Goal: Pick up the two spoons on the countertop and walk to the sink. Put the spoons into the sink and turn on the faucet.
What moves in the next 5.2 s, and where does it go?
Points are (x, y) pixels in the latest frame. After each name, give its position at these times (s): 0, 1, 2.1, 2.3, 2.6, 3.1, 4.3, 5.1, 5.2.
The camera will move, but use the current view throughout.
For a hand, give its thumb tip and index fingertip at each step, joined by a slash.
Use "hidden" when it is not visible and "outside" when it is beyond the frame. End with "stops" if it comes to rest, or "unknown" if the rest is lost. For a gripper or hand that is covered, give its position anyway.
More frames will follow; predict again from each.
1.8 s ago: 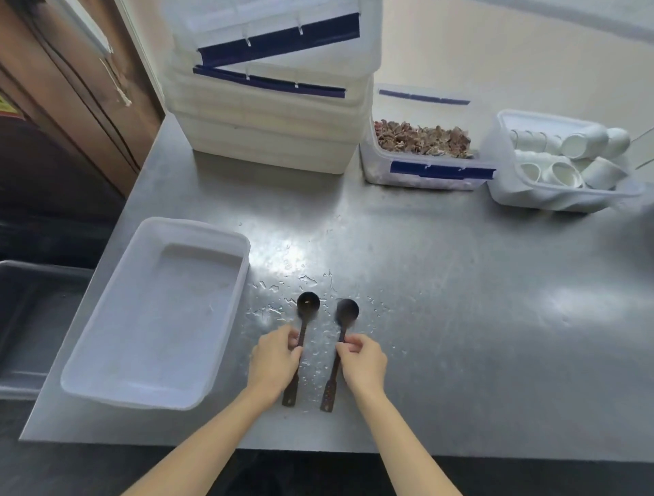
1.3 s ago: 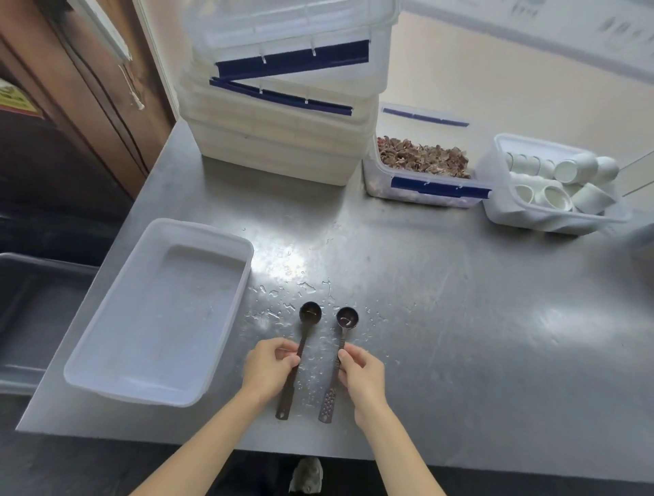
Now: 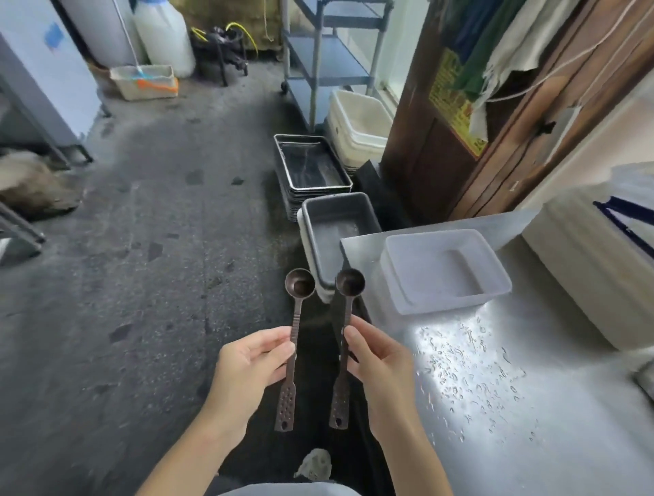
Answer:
dark brown long-handled spoon: (292, 348) outside outside outside outside outside stops
dark brown long-handled spoon: (344, 348) outside outside outside outside outside outside stops
left hand: (290, 349)/(293, 330) outside outside outside outside outside outside outside outside
right hand: (349, 328)/(338, 314) outside outside outside outside outside outside outside outside

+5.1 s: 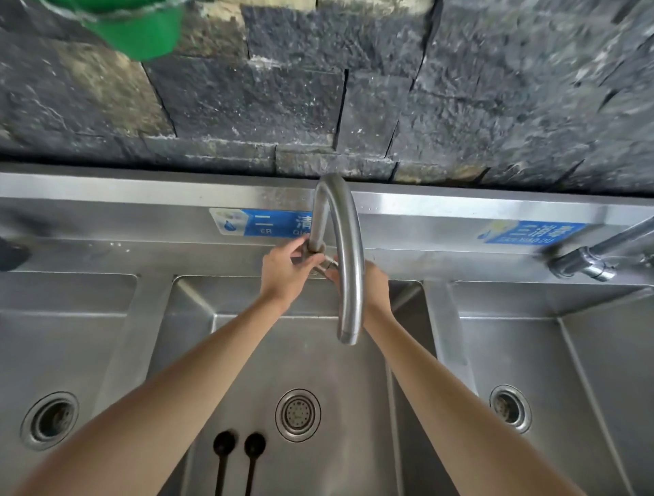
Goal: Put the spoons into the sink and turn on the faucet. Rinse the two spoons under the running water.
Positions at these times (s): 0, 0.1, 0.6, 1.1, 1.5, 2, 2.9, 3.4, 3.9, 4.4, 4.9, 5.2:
dark brown long-handled spoon: (250, 477) (250, 477) (250, 477) (250, 477) (250, 477) (250, 477) (250, 477) (247, 488) (253, 478) (288, 466) (314, 457) (298, 435)
left hand: (324, 263)/(319, 249) (323, 266)/(317, 249) (315, 263)/(312, 247) (314, 261)/(310, 246) (317, 257)/(311, 243) (316, 257)/(305, 237) (271, 432)/(261, 418) outside (254, 487)/(252, 484) outside/(273, 488) outside/(292, 491) (256, 490)/(261, 473)
right hand: (327, 271)/(335, 263) (326, 271)/(336, 268) (329, 269)/(335, 272) (331, 270)/(333, 272) (335, 270)/(334, 273) (343, 273)/(334, 271) (294, 411)/(290, 416) (253, 474)/(257, 473) (258, 458)/(253, 468) (303, 446)/(297, 449) (344, 403)/(349, 390) (337, 397)/(334, 382)

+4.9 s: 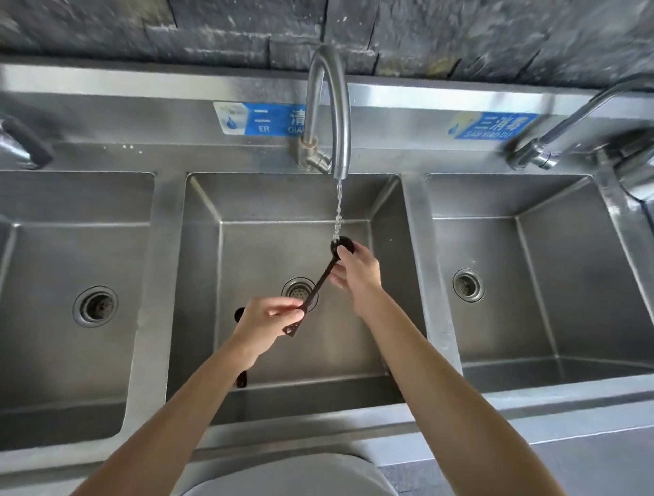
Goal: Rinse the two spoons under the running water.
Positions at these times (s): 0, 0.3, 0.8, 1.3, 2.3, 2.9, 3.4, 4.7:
dark brown long-handled spoon: (318, 286) (306, 274) (292, 255) (286, 251) (303, 244) (330, 232) (360, 223) (364, 244)
left hand: (302, 314)/(304, 302) (279, 305)/(281, 295) (245, 281)/(242, 271) (239, 276)/(237, 267) (259, 266)/(256, 257) (287, 257)/(283, 252) (312, 248)/(308, 243) (322, 228)/(320, 217)
right hand: (338, 252)/(342, 243) (332, 248)/(330, 236) (335, 244)/(329, 232) (333, 236)/(325, 239) (364, 227)/(349, 226) (387, 211)/(377, 210) (419, 200)/(406, 199) (402, 273)/(398, 252)

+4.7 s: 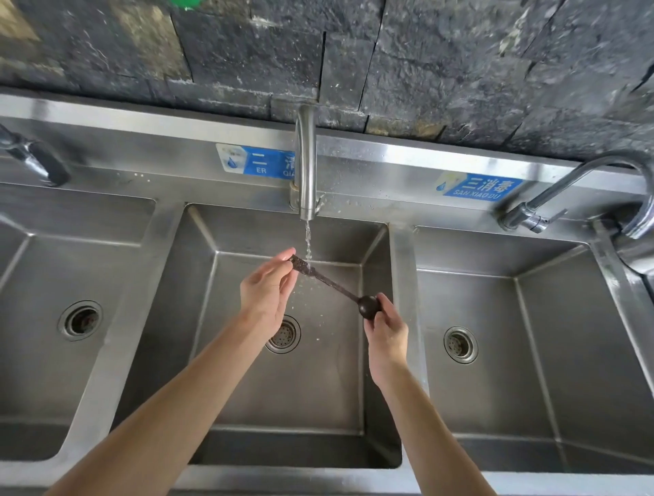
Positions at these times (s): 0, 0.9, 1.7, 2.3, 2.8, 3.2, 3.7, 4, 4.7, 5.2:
dark brown long-handled spoon: (335, 286) (273, 268) (268, 281) (310, 279) (356, 286) (322, 311) (294, 385) (302, 404) stops
left hand: (293, 265)/(293, 255) (217, 253)/(215, 243) (208, 279)/(206, 279) (258, 284)/(260, 278) (309, 281)/(306, 266) (273, 304)/(272, 295) (238, 359)/(253, 380) (251, 362)/(254, 384) (245, 364)/(247, 376) (208, 379)/(204, 375)
right hand: (376, 321)/(375, 299) (320, 294)/(317, 277) (306, 278)/(299, 275) (355, 282)/(356, 263) (406, 311)/(407, 292) (368, 327)/(367, 318) (338, 379)/(333, 386) (346, 387)/(342, 404) (325, 392)/(321, 400) (227, 373)/(225, 374)

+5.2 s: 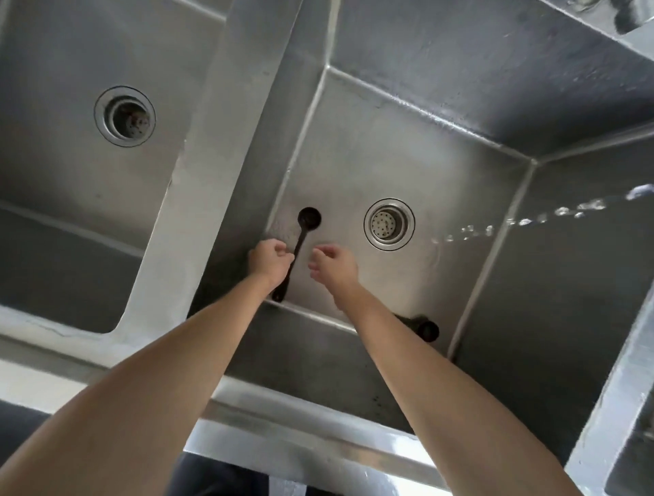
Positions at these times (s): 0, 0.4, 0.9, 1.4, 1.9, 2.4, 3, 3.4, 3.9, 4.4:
dark brown long-handled spoon: (294, 255) (295, 253) (354, 273) (492, 262) (538, 231) (509, 208) (492, 190) (561, 194) outside outside
left hand: (292, 256)/(285, 247) (290, 253)/(293, 248) (342, 286)/(343, 274) (422, 294)/(428, 274) (430, 248)/(442, 230) (397, 206)/(400, 184) (381, 183)/(372, 166) (409, 185)/(399, 168) (514, 193)/(494, 174) (607, 198)/(585, 179)
right hand: (316, 255)/(312, 255) (302, 243)/(299, 243) (368, 254)/(365, 258) (499, 243)/(490, 239) (577, 214)/(586, 189) (561, 222)/(556, 202) (570, 211)/(566, 190) outside outside outside

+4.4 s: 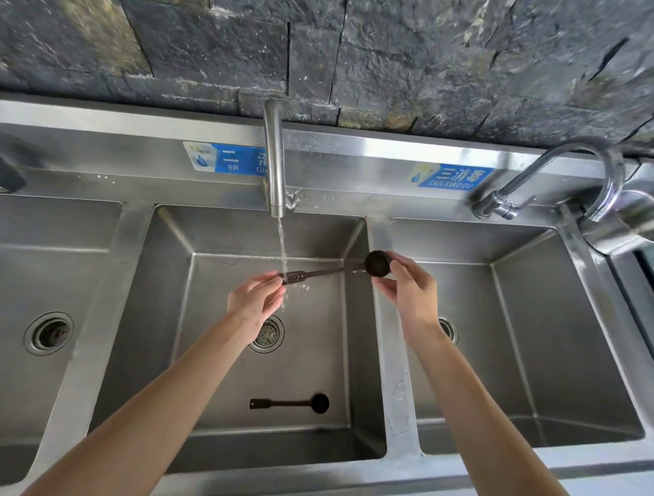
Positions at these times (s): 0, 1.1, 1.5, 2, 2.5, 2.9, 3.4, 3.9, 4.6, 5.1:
dark brown long-handled spoon: (333, 271) (288, 278) (255, 278) (235, 284) (251, 320) (272, 365) (257, 363) (257, 353) (265, 340) (238, 334)
dark brown long-handled spoon: (289, 403) (289, 403) (289, 403) (289, 403) (289, 403) (289, 403) (289, 403) (292, 393) (313, 355) (291, 346)
left hand: (283, 281)/(279, 276) (240, 266)/(236, 247) (200, 270)/(196, 252) (178, 281)/(173, 268) (201, 317)/(201, 311) (229, 384)/(234, 376) (227, 390)/(230, 383) (231, 385)/(232, 376) (242, 379)/(241, 369) (211, 383)/(213, 372)
right hand: (395, 268)/(384, 255) (332, 303)/(327, 282) (305, 298)/(302, 281) (282, 293)/(284, 280) (303, 322)/(296, 326) (316, 355)/(312, 354) (278, 402)/(279, 409) (288, 392)/(289, 393) (313, 362)/(311, 364) (289, 353)/(285, 356)

